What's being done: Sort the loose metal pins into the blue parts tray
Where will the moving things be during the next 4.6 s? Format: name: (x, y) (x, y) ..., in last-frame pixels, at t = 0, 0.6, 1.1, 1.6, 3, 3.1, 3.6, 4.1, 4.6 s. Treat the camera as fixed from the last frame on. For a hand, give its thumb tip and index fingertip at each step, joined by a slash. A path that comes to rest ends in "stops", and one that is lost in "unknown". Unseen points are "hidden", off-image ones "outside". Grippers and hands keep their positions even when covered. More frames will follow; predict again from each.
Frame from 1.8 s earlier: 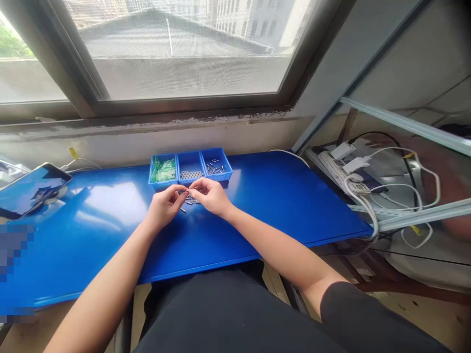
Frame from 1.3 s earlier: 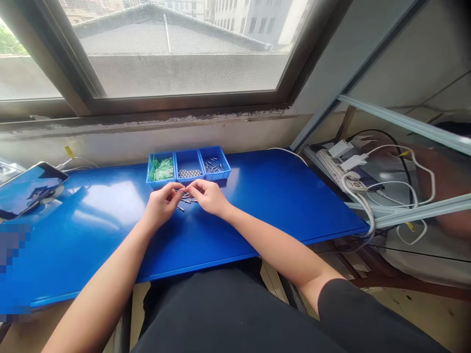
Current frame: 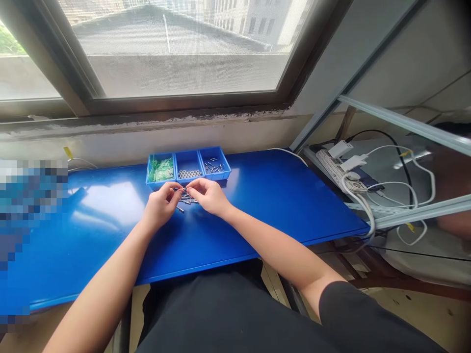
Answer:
silver metal pin: (185, 188) (183, 190) (184, 189) (204, 174) hidden hidden hidden hidden hidden
silver metal pin: hidden hidden hidden hidden (194, 192) (188, 191) stops
right hand: (187, 189)/(187, 190) (184, 191)/(184, 192) (186, 185)/(188, 199) (202, 168)/(203, 184) (199, 196)/(195, 194) (194, 196)/(192, 193) (188, 193)/(189, 190) stops

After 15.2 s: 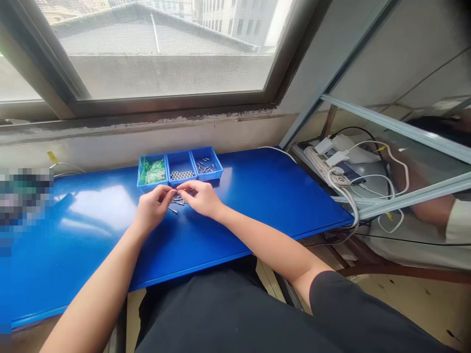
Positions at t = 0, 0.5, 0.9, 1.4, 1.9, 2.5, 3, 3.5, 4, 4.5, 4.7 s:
right hand: (179, 192)/(176, 192) (179, 193)/(175, 193) (182, 189)/(182, 188) (181, 189)/(182, 193) (178, 192)/(178, 193) (180, 184)/(183, 199) (178, 192)/(177, 193) (178, 190)/(179, 197) (179, 191)/(178, 193) (178, 188)/(183, 199) (176, 193)/(178, 194)

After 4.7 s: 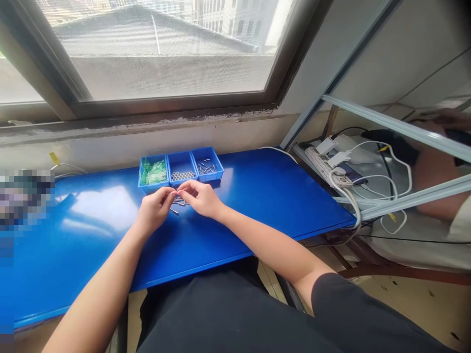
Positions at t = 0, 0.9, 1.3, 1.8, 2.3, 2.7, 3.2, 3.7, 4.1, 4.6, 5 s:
silver metal pin: (178, 191) (180, 191) (180, 192) (178, 189) (182, 186) (179, 187) (189, 180) hidden hidden hidden hidden
right hand: (177, 193)/(179, 194) (179, 190)/(182, 198) (180, 188)/(183, 204) (178, 193)/(178, 194) (177, 192)/(176, 196) (178, 188)/(177, 189) (186, 179)/(187, 180) (206, 169)/(204, 166) (189, 191)/(185, 191) stops

